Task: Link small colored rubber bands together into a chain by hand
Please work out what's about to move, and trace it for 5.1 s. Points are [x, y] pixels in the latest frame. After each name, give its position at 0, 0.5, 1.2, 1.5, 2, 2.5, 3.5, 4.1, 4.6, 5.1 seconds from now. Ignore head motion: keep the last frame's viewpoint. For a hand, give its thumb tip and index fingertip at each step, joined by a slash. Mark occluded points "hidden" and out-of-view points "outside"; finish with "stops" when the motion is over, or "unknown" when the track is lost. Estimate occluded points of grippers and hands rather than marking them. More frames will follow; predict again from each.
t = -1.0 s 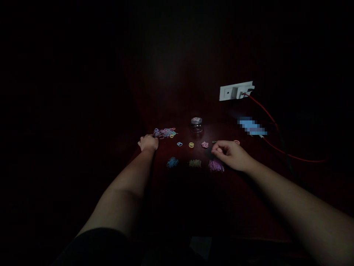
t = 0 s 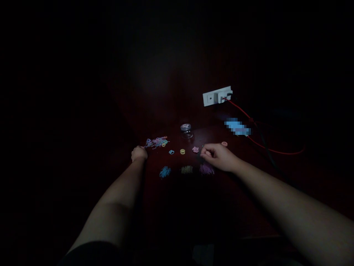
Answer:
small rubber band: hidden hidden hidden [144, 147] [165, 142] [197, 151] [198, 155] stops
left hand: [144, 148]/[144, 149] [145, 148]/[144, 148] [143, 148]/[143, 149] [143, 149]/[143, 148] [159, 144]/[153, 140] [196, 154]/[193, 149] [197, 156]/[196, 149] [198, 157]/[197, 150] stops
right hand: [202, 156]/[204, 158] [202, 156]/[205, 159] [202, 157]/[204, 159] [201, 156]/[204, 159] [200, 158]/[201, 159] [200, 155]/[199, 154] [201, 154]/[202, 155] [201, 154]/[202, 156] [202, 154]/[203, 156] [200, 156]/[200, 153]

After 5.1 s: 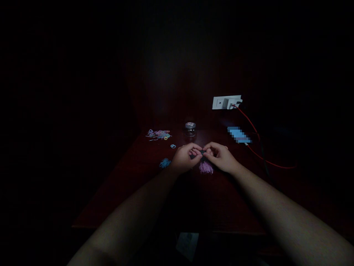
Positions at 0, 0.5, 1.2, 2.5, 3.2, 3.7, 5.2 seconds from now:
left hand: [201, 156]/[202, 150] [201, 156]/[201, 150] [201, 157]/[200, 146] [193, 152]/[192, 146] [165, 160]/[162, 159] [150, 149]/[148, 147] [196, 151]/[195, 148]

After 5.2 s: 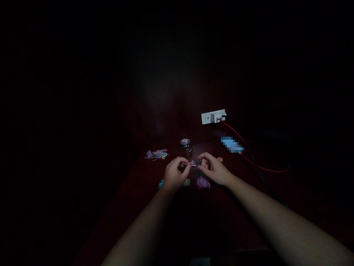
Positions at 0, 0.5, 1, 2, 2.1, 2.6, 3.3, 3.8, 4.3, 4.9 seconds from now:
dark green rubber band chain: [199, 166] [196, 172] [195, 171] [196, 173] stops
small rubber band: [191, 164] [195, 168] [195, 167] [196, 168] stops
left hand: [190, 167]/[189, 165] [195, 170]/[194, 167] [193, 168]/[194, 166] [194, 169]/[195, 168] [194, 169]/[194, 168] [195, 170]/[195, 168] [193, 170]/[194, 169] [193, 170]/[194, 169] [194, 170]/[194, 169] [196, 171]/[196, 171]
right hand: [198, 167]/[198, 161] [196, 168]/[198, 170] stops

